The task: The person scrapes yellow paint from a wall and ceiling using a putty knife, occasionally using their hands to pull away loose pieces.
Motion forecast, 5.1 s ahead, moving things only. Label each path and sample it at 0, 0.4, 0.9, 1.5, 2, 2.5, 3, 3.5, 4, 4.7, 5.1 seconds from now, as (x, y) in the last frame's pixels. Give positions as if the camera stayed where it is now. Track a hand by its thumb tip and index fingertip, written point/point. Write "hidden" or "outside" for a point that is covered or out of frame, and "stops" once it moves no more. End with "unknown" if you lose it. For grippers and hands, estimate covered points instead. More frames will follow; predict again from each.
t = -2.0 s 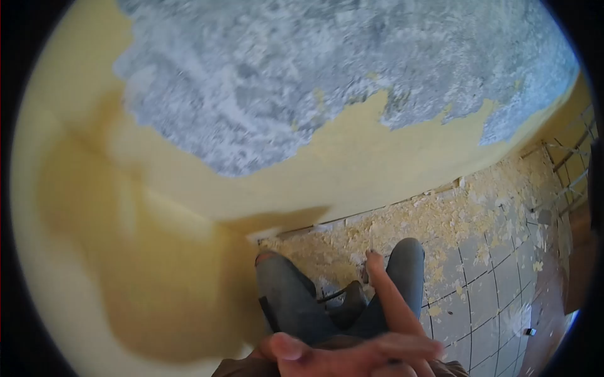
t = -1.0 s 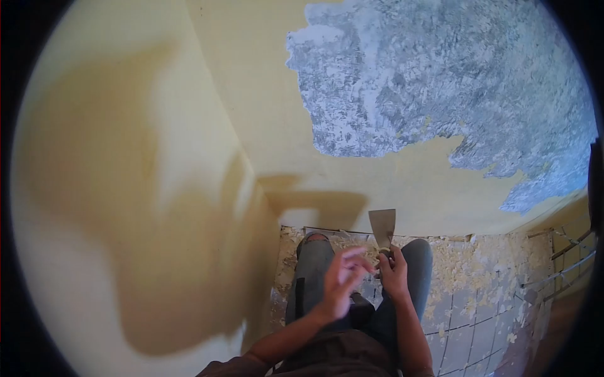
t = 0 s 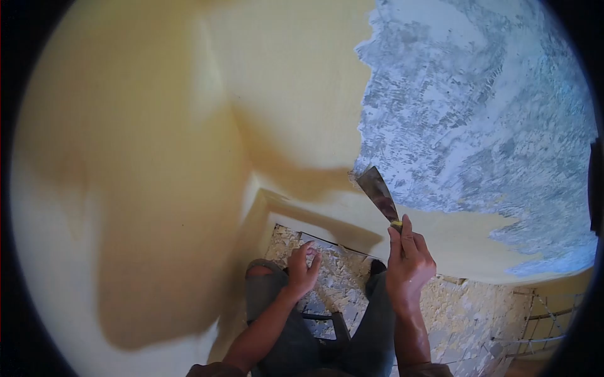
metal putty knife: (388, 210) (383, 204) (380, 213) (391, 273) (395, 275) (399, 268) (386, 217) (378, 203) (380, 200) (382, 202) (384, 205)
left hand: (316, 255)/(311, 242) (310, 253)/(300, 238) (314, 248)/(305, 235) (288, 287)/(292, 292) (301, 255)/(301, 259) (247, 275)/(249, 277) (324, 248)/(319, 236) (323, 242)/(308, 227) (323, 239)/(307, 226) (320, 242)/(301, 227) (323, 245)/(303, 229)
right hand: (393, 231)/(403, 218) (390, 229)/(399, 216) (386, 235)/(396, 223) (389, 291)/(396, 283) (396, 289)/(398, 282) (394, 286)/(396, 280) (396, 237)/(404, 222) (396, 225)/(411, 213) (402, 216)/(409, 208) (402, 224)/(411, 221) (399, 224)/(411, 226)

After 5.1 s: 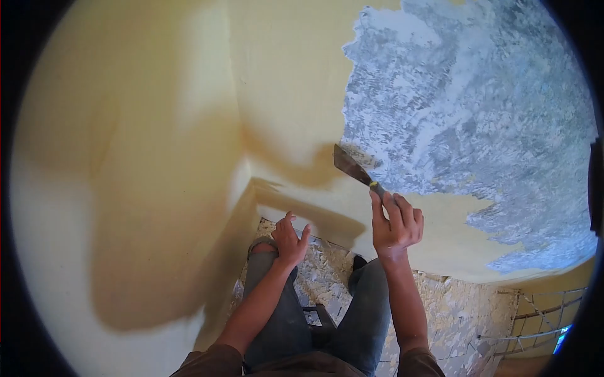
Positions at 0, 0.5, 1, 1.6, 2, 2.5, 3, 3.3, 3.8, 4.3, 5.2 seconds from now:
metal putty knife: (364, 178) (361, 194) (357, 197) (356, 199) (354, 194) (354, 200) (351, 195) (336, 168) (349, 207) (354, 235) (490, 68)
left hand: (308, 228)/(290, 213) (312, 230)/(295, 214) (313, 231)/(296, 214) (313, 230)/(296, 213) (315, 230)/(298, 214) (317, 231)/(300, 214) (318, 231)/(301, 215) (320, 233)/(304, 216) (323, 229)/(317, 217) (335, 253)/(340, 245) (323, 250)/(309, 236)
right hand: (378, 197)/(388, 196) (363, 216)/(375, 212) (357, 215)/(366, 208) (352, 214)/(360, 209) (349, 211)/(359, 207) (348, 215)/(356, 212) (346, 208)/(353, 207) (333, 186)/(345, 181) (340, 226)/(354, 217) (345, 259)/(358, 245) (470, 121)/(490, 74)

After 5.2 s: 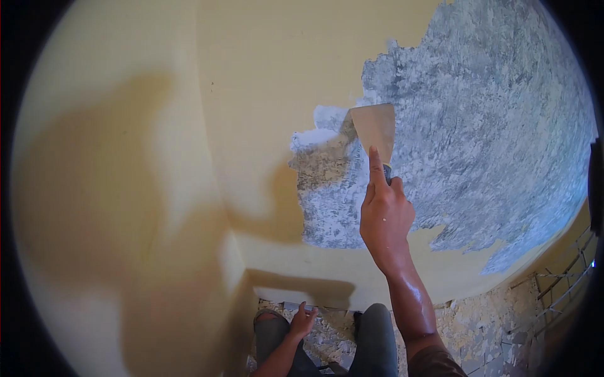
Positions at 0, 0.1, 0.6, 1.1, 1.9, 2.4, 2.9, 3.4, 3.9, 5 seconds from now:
metal putty knife: (378, 145) (380, 147) (377, 137) (385, 140) (390, 123) (388, 118) (388, 112) (385, 134) (381, 134) (376, 144)
left hand: (316, 310)/(302, 302) (318, 311)/(304, 303) (311, 306)/(297, 292) (303, 307)/(289, 293) stops
right hand: (374, 187)/(378, 150) (376, 188)/(378, 151) (372, 183)/(373, 145) (380, 186)/(381, 146) (392, 166)/(388, 130) (390, 165)/(386, 128) (388, 159)/(387, 117) (385, 175)/(384, 138) (380, 178)/(377, 141) (378, 187)/(372, 149)

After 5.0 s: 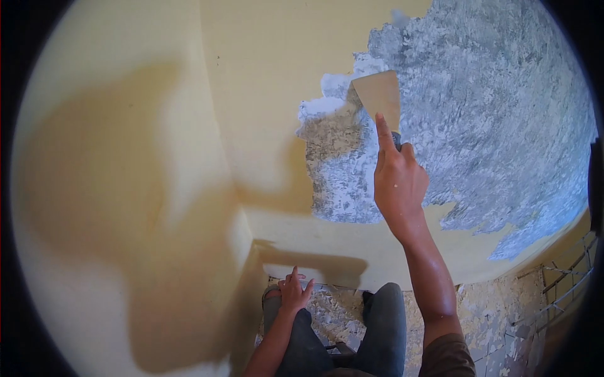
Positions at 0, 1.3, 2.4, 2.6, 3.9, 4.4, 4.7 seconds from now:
metal putty knife: (384, 111) (376, 105) (379, 98) (380, 102) (401, 87) (398, 76) (385, 49)
right hand: (387, 156)/(380, 116) (383, 149)/(375, 111) (381, 142)/(378, 105) (381, 142)/(377, 107) (402, 125)/(398, 95) (400, 116)/(395, 84) (386, 101)/(384, 67)

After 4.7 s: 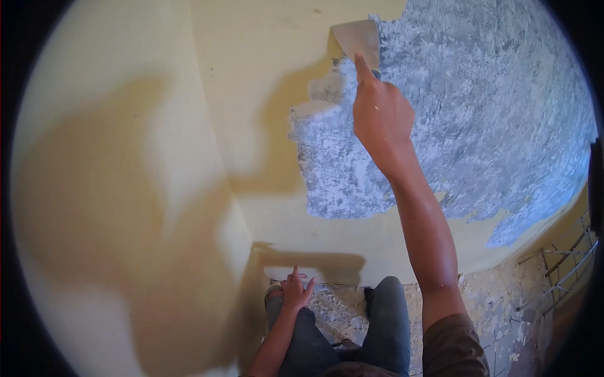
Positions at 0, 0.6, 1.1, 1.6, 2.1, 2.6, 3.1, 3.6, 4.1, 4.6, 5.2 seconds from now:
metal putty knife: (363, 53) (377, 77) (375, 77) (372, 60) (370, 42) (360, 42) (361, 40) (367, 44) (378, 57) (371, 51) (369, 39)
right hand: (367, 100)/(363, 69) (380, 116)/(377, 80) (376, 121)/(373, 86) (379, 108)/(372, 73) (380, 81)/(370, 47) (379, 83)/(363, 49) (381, 84)/(364, 50) (386, 84)/(370, 53) (401, 99)/(384, 66) (394, 92)/(376, 60) (396, 80)/(377, 48)

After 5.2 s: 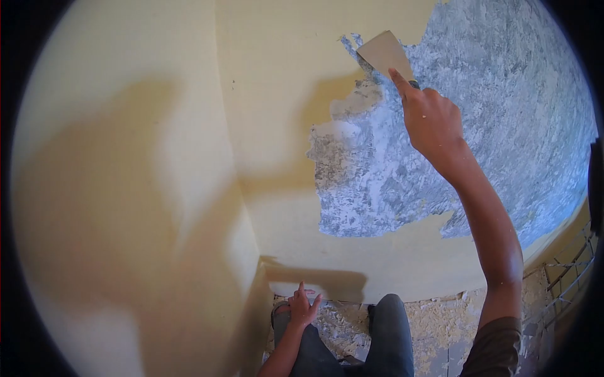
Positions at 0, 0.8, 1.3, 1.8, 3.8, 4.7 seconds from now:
metal putty knife: (393, 64) (374, 41) (368, 40) (363, 36) (361, 34) (365, 39)
left hand: (321, 297)/(301, 283) (327, 298)/(307, 282) (325, 298)/(305, 282) (323, 298)/(302, 283) (283, 367)/(518, 326) (331, 288)/(314, 274)
right hand: (416, 105)/(399, 73) (393, 80)/(377, 50) (397, 76)/(375, 46) (390, 73)/(368, 43) (388, 66)/(368, 38) (390, 75)/(369, 44)

